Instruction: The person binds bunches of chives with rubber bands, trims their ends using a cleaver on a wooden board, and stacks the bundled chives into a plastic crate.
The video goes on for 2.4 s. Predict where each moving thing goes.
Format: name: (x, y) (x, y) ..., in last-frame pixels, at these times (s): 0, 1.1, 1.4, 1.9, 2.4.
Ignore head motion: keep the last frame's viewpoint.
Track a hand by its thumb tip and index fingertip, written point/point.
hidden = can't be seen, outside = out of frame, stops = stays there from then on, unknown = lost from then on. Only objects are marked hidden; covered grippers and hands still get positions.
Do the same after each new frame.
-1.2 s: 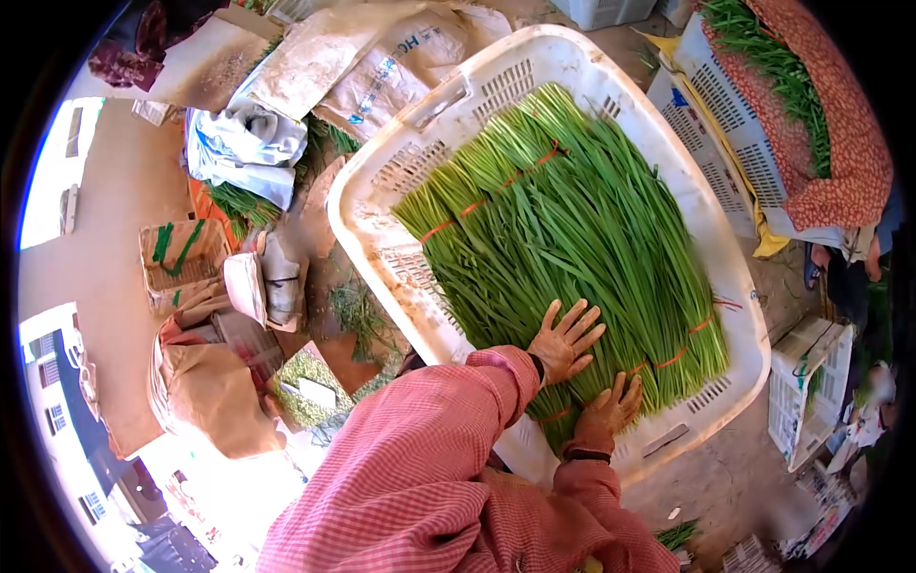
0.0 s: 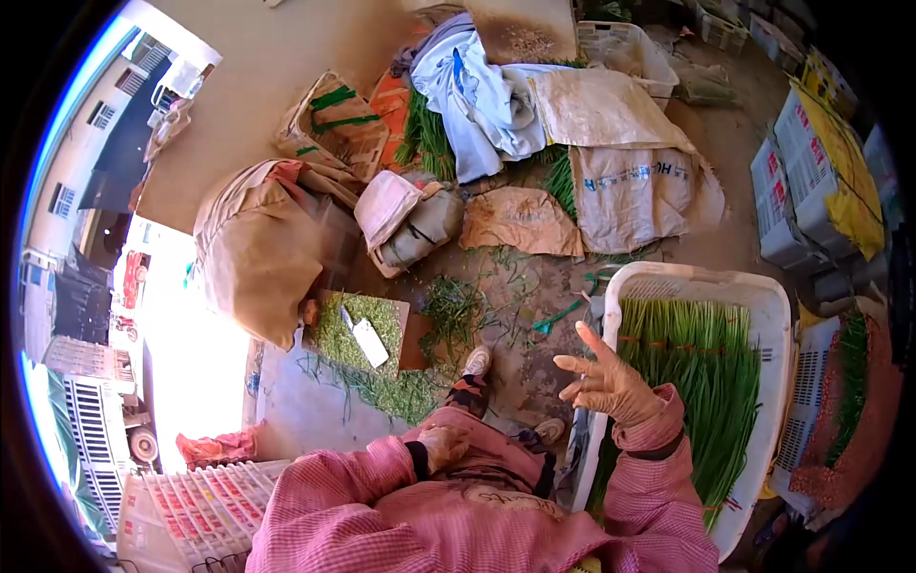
left hand: (465, 448)/(468, 432) (384, 257)/(389, 259) (397, 230)/(402, 235) (405, 190)/(408, 198) (382, 194)/(385, 201)
right hand: (582, 393)/(581, 330) (518, 308)/(530, 317) (525, 280)/(529, 284) (518, 280)/(524, 287) (545, 233)/(548, 241)

